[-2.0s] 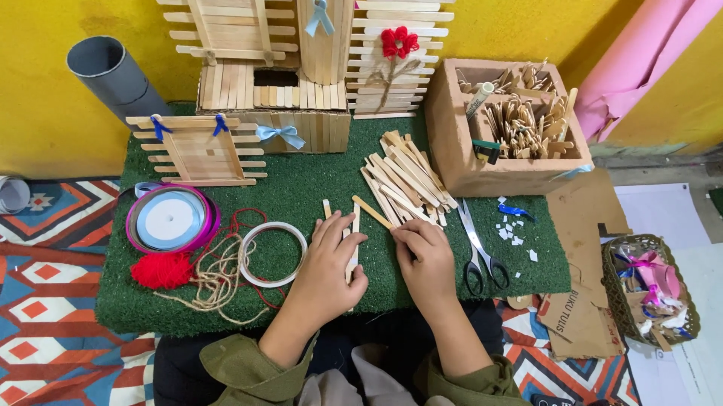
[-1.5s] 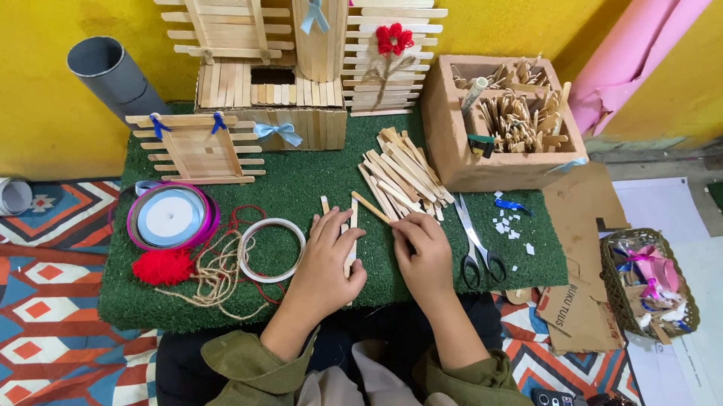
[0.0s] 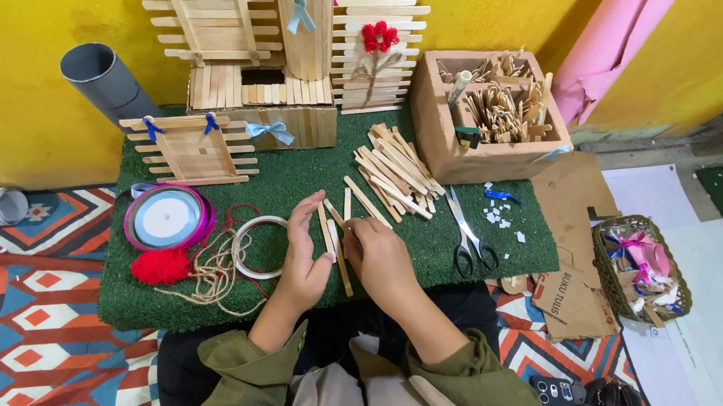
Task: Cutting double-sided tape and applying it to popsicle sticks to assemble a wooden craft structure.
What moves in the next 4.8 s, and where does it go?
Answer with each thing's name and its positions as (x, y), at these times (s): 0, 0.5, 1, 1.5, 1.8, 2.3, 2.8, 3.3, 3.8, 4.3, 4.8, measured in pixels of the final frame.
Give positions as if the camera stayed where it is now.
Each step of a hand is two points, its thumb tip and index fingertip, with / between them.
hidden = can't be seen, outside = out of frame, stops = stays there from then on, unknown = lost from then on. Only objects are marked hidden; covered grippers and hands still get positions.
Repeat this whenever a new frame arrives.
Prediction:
white double-sided tape roll: (262, 247) (262, 247) (262, 247) (263, 242) (259, 242) (281, 249) (283, 256) (328, 263) (330, 260) (330, 256) (320, 260)
wooden popsicle stick: (367, 203) (367, 203) (367, 203) (372, 207) (392, 201) (378, 216) (369, 234) (364, 242) stops
popsicle stick with taped ends: (340, 222) (325, 239) (314, 224) stops
popsicle stick with taped ends: (327, 231) (321, 222) (318, 211) stops
popsicle stick with taped ends: (347, 214) (324, 209) (323, 202) stops
left hand: (328, 254)/(321, 205) (324, 253)/(313, 202) (327, 253)/(314, 208) (305, 269)/(295, 233) (289, 262)/(294, 233) (288, 267)/(276, 234) (291, 276)/(280, 241) (337, 293)/(328, 250) (346, 292)/(335, 258) (343, 291)/(340, 263) (323, 283)/(322, 261)
right hand: (348, 239)/(346, 227) (320, 279)/(327, 216) (329, 251)/(328, 227) (395, 229)/(398, 223) (413, 224)/(415, 219) (403, 242)/(405, 233) (395, 266)/(384, 245) (374, 281)/(366, 253) (351, 293)/(352, 268) (353, 299)/(349, 276) (472, 267)/(480, 240)

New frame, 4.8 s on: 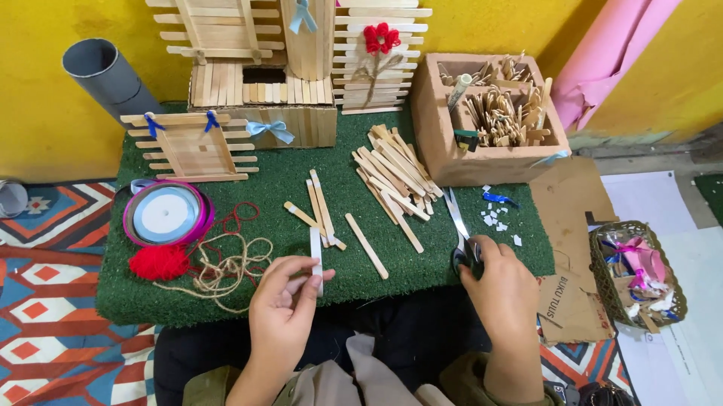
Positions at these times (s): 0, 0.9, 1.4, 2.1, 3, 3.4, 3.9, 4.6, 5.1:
white double-sided tape roll: (315, 261) (315, 276) (323, 287) (331, 294) (336, 292) (335, 290) (340, 293) (356, 297) (349, 300)
black-handled scissors: (463, 235) (377, 288) (378, 292) (380, 297) (384, 302) (398, 274) (466, 247) (451, 241) (451, 241)
left hand: (318, 283)/(317, 262) (323, 298)/(326, 272) (331, 309)/(339, 281) (341, 311)/(348, 289) (343, 315)/(350, 301) (337, 316)/(341, 285) (340, 310)/(338, 276) (356, 314)/(354, 277) (356, 325)/(357, 309)
right hand: (467, 270)/(476, 243) (390, 333)/(388, 282) (399, 328)/(381, 282) (412, 323)/(387, 292) (415, 320)/(389, 292) (402, 311)/(411, 263) (451, 275)/(472, 252) (380, 280)/(379, 267) (363, 289)/(365, 277)

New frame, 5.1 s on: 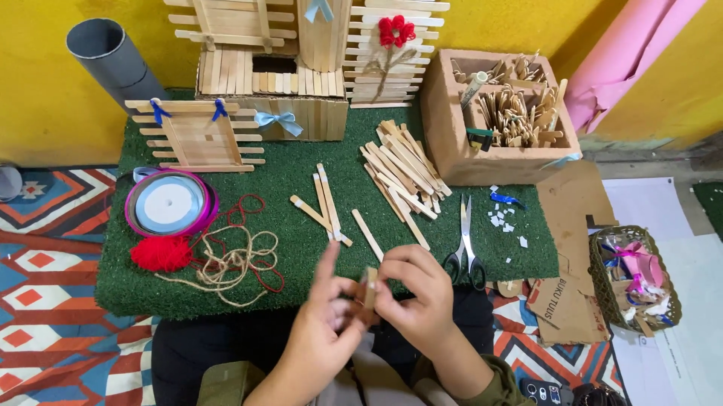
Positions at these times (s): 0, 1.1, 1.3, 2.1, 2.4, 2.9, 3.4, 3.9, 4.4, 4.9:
white double-sided tape roll: (361, 299) (310, 261) (316, 265) (308, 262) (320, 264) (363, 280) (359, 289) (359, 287) (313, 268) (308, 267)
wooden popsicle stick: (368, 238) (355, 287) (361, 296) (359, 289) (366, 308) (377, 345) (366, 356) (367, 356) (362, 285) (376, 240)
left hand: (366, 325)/(368, 308) (352, 276)/(352, 271) (358, 284)/(360, 277) (360, 287)/(361, 272) (366, 297)/(375, 282) (382, 323)/(391, 322) (378, 329)/(384, 338) (377, 326)/(383, 328) (355, 288)/(355, 272) (332, 295)/(315, 231)
right hand: (377, 289)/(379, 277) (378, 271)/(378, 268) (367, 271)/(367, 271) (367, 271)/(369, 271) (371, 280)/(381, 279) (393, 313)/(386, 301) (379, 308)/(380, 308) (380, 301)/(372, 304) (364, 309)/(367, 294) (380, 258)/(390, 246)

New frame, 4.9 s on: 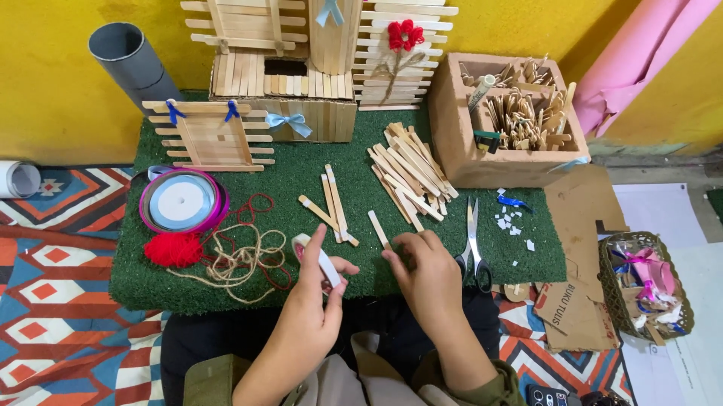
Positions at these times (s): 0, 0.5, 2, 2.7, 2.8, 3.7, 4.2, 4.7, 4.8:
white double-sided tape roll: (316, 263) (322, 271) (337, 275) (343, 272) (345, 272) (347, 280) (340, 283) (364, 299) (372, 303)
black-handled scissors: (471, 244) (471, 244) (488, 268) (389, 288) (387, 288) (391, 293) (457, 252) (472, 235) (472, 233)
left hand: (340, 291)/(323, 227) (347, 303)/(349, 239) (340, 285)/(341, 256) (335, 298)/(348, 265) (340, 298)/(351, 270) (347, 305)/(360, 288) (339, 297)/(335, 265) (362, 303)/(363, 272) (369, 305)/(370, 274)
right hand: (387, 256)/(397, 244) (362, 298)/(357, 286) (504, 301)/(497, 262) (403, 334)/(396, 291) (410, 325)/(396, 289) (408, 321)/(397, 290) (444, 285)/(479, 245) (470, 270)/(484, 253) (459, 256)/(457, 246)

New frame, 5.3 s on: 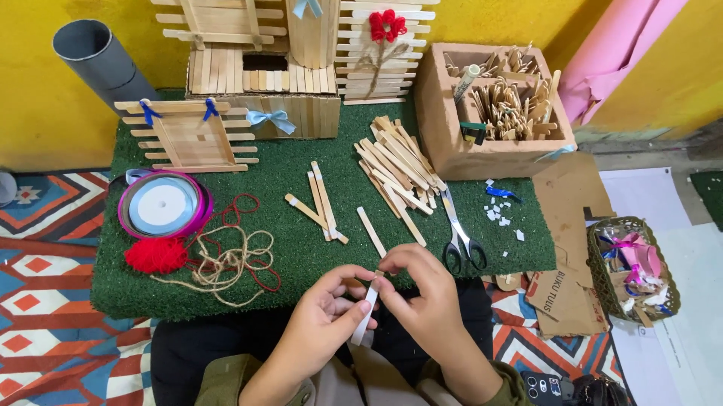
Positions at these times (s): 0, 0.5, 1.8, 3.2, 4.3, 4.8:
white double-sided tape roll: (364, 312) (328, 268) (328, 276) (331, 278) (318, 271) (309, 272)
wooden popsicle stick: (374, 237) (374, 237) (340, 272) (348, 274) (322, 276) (324, 285)
left hand: (367, 309)/(370, 277) (326, 288)/(291, 226) (360, 293)/(369, 276) (366, 300)/(374, 284) (354, 292)/(358, 281) (353, 293)/(357, 283)
right hand: (377, 284)/(384, 271) (398, 270)/(402, 256) (380, 306)/(383, 304) (378, 307)/(384, 304) (364, 306)/(371, 293) (361, 302)/(357, 279)

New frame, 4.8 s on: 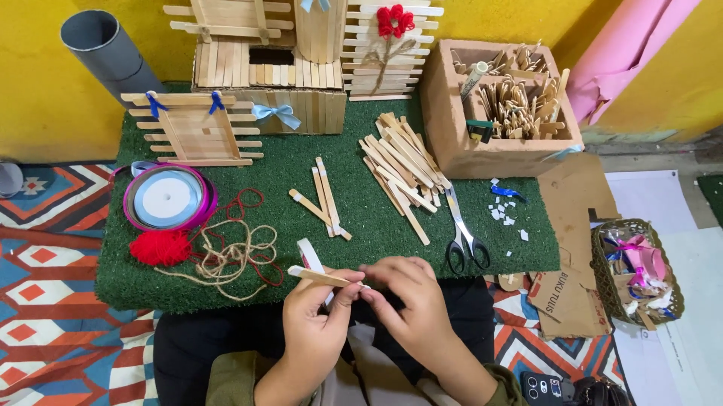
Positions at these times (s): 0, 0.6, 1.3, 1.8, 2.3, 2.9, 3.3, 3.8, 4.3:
white double-sided tape roll: (313, 266) (320, 267) (313, 269) (336, 270) (334, 266) (362, 271) (343, 272) (341, 265) (341, 282)
black-handled scissors: (460, 229) (460, 229) (460, 229) (460, 229) (460, 229) (460, 229) (466, 229) (487, 254) (398, 287)
wooden popsicle stick: (328, 280) (335, 279) (372, 224) stops
left hand: (357, 289)/(361, 278) (362, 289)/(364, 272) (328, 300)/(310, 239) (355, 314)/(344, 251) (362, 308)/(361, 257) (369, 308)/(378, 268) (344, 286)/(346, 258) (342, 283)/(343, 254) (341, 293)/(349, 265)
right hand: (365, 297)/(362, 274) (364, 295)/(369, 283) (387, 255)/(401, 242) (356, 302)/(357, 274) (358, 304)/(366, 286) (382, 295)/(387, 285) (467, 257)/(479, 245) (510, 290)/(501, 264) (419, 325)/(404, 290)

